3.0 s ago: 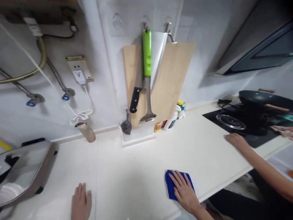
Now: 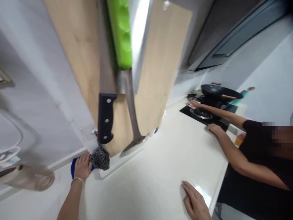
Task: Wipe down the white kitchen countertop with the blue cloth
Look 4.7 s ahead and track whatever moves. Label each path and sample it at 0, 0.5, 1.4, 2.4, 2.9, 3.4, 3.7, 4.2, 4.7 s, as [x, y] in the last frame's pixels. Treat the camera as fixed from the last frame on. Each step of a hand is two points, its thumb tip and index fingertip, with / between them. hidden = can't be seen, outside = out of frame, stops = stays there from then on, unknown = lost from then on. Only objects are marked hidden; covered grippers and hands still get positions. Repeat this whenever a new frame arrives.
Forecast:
blue cloth: [82, 166] [94, 207] outside [87, 179] [83, 168] [86, 191] [97, 213] [131, 204] [144, 163]
left hand: [90, 160]/[91, 154] [105, 198]/[99, 183] outside [93, 172]/[91, 164] [90, 160]/[90, 156] [94, 184]/[91, 173] [105, 209]/[103, 192] [138, 200]/[136, 184] [150, 160]/[148, 151]
right hand: [185, 199]/[182, 186] [214, 193]/[219, 182] [183, 197]/[181, 184] [184, 198]/[182, 183] unknown

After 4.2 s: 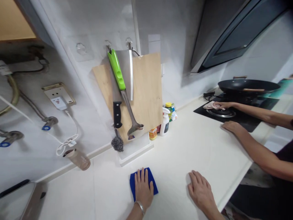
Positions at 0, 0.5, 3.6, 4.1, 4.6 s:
blue cloth: [143, 184] [154, 155] [109, 161] [109, 156] [111, 181]
left hand: [149, 182]/[147, 169] [160, 153]/[159, 146] [115, 158]/[115, 152] [115, 154]/[115, 148] [117, 179]/[117, 169]

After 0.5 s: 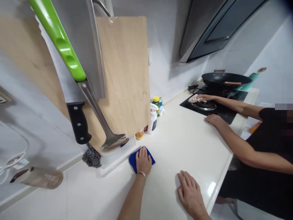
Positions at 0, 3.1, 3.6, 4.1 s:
blue cloth: [141, 159] [87, 173] [87, 167] [88, 202]
left hand: [148, 157]/[146, 148] [94, 169]/[95, 160] [95, 163]/[96, 155] [96, 197]/[97, 183]

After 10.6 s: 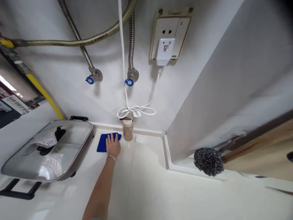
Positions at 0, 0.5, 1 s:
blue cloth: [108, 142] [108, 145] [144, 192]
left hand: [118, 141]/[117, 134] [118, 146]/[117, 138] [158, 203]/[157, 184]

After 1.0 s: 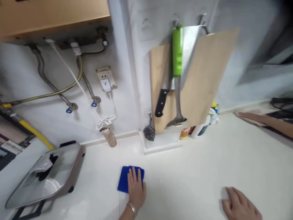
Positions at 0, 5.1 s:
blue cloth: [131, 180] [194, 169]
right hand: [225, 204]/[225, 189] [186, 171]/[183, 160]

